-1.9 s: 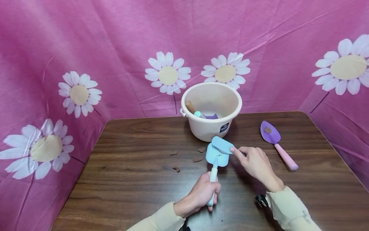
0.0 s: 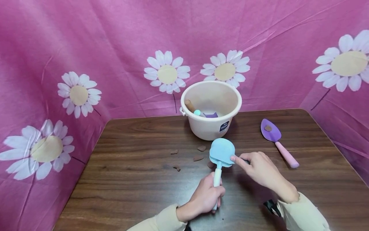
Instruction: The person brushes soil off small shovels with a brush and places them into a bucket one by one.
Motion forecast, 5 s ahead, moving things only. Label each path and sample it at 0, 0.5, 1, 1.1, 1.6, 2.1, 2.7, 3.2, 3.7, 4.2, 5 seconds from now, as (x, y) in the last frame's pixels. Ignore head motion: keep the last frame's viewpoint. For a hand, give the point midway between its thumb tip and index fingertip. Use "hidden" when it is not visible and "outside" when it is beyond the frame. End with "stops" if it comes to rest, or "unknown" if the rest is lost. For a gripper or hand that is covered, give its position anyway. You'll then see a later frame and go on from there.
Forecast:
light blue brush: (225, 157) (228, 149) (232, 140) (232, 139) (220, 156) (223, 151) (230, 141) (228, 152) (226, 156) (228, 145) (221, 157)
right hand: (243, 166) (246, 158) (244, 148) (245, 146) (237, 164) (240, 161) (244, 148) (244, 162) (243, 164) (244, 153) (239, 166)

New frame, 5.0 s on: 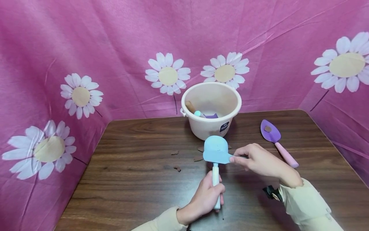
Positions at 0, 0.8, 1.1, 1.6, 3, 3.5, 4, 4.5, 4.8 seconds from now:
light blue shovel with white handle: (216, 165) (218, 165) (213, 163) (208, 158) (212, 168) (213, 165) (218, 165) (210, 164) (210, 164)
light blue brush: (221, 157) (230, 140) (237, 140) (241, 135) (214, 161) (216, 157) (230, 142) (222, 158) (222, 158)
left hand: (228, 187) (228, 194) (223, 189) (212, 177) (222, 181) (222, 182) (223, 188) (220, 182) (218, 184)
right hand: (238, 166) (243, 147) (250, 147) (255, 145) (230, 169) (231, 164) (243, 150) (239, 165) (239, 166)

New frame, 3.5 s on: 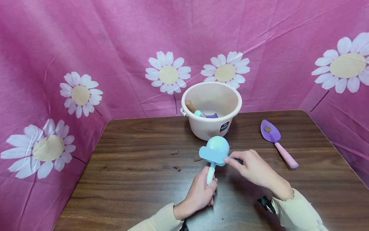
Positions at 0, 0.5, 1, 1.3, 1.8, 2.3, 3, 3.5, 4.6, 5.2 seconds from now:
light blue shovel with white handle: (213, 165) (218, 165) (210, 164) (210, 164) (214, 164) (214, 165) (218, 166) (212, 164) (211, 162) (208, 155)
light blue brush: (216, 157) (230, 142) (222, 158) (222, 158) (231, 143) (213, 157) (227, 141) (218, 156) (231, 142) (240, 145)
left hand: (222, 182) (223, 188) (220, 182) (218, 184) (219, 188) (220, 184) (219, 189) (218, 186) (215, 188) (212, 179)
right hand: (231, 164) (243, 150) (240, 165) (239, 166) (244, 151) (230, 164) (240, 149) (234, 163) (244, 152) (252, 153)

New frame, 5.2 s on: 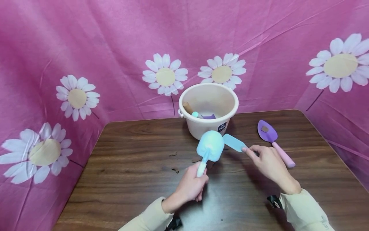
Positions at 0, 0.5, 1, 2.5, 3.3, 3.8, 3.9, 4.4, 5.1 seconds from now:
light blue shovel with white handle: (206, 156) (200, 135) (204, 115) hidden hidden (208, 116) stops
light blue brush: (237, 145) (238, 147) (237, 147) (241, 149) (268, 136) (281, 132) (281, 132) (282, 132) (285, 133)
left hand: (210, 180) (203, 156) (203, 127) (223, 113) (234, 126) (256, 147) (264, 152) (286, 163) (290, 159)
right hand: (250, 153) (251, 154) (250, 156) (255, 158) (284, 148) (297, 144) (298, 144) (299, 144) (302, 146)

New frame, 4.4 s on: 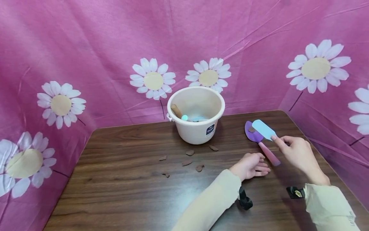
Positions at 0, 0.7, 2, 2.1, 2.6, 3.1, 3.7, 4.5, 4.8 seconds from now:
light blue brush: (266, 132) (269, 133) (266, 134) (264, 134) (253, 135) (242, 139) (228, 147) (218, 158) (223, 152)
purple shovel with pink handle: (259, 141) (258, 142) (241, 147) (239, 149) (230, 159) (218, 162) (210, 166) stops
left hand: (272, 161) (275, 157) (265, 165) (264, 168) (254, 180) (243, 181) (234, 183) (225, 185) (224, 187)
right hand: (282, 143) (285, 144) (282, 144) (280, 144) (269, 146) (258, 151) (246, 156) (236, 166) (239, 161)

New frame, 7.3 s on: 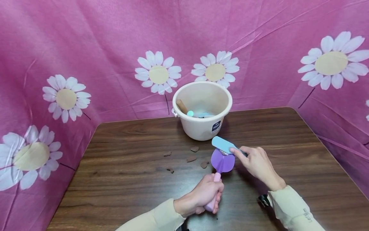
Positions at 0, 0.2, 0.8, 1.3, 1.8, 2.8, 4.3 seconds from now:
light blue brush: (227, 146) (226, 146) (232, 137) (223, 157) (227, 153) (233, 144) (226, 150)
purple shovel with pink handle: (219, 171) (219, 171) (218, 174) (214, 167) (214, 169) (211, 169) (214, 175)
left hand: (227, 191) (226, 192) (225, 195) (221, 187) (221, 190) (220, 188) (222, 195)
right hand: (242, 156) (242, 156) (244, 149) (243, 165) (244, 162) (250, 155) (243, 158)

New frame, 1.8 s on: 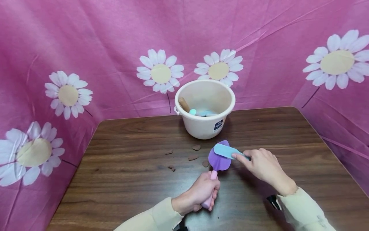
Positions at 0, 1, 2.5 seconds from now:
light blue brush: (229, 152) (236, 143) (229, 149)
right hand: (247, 162) (253, 155) (245, 158)

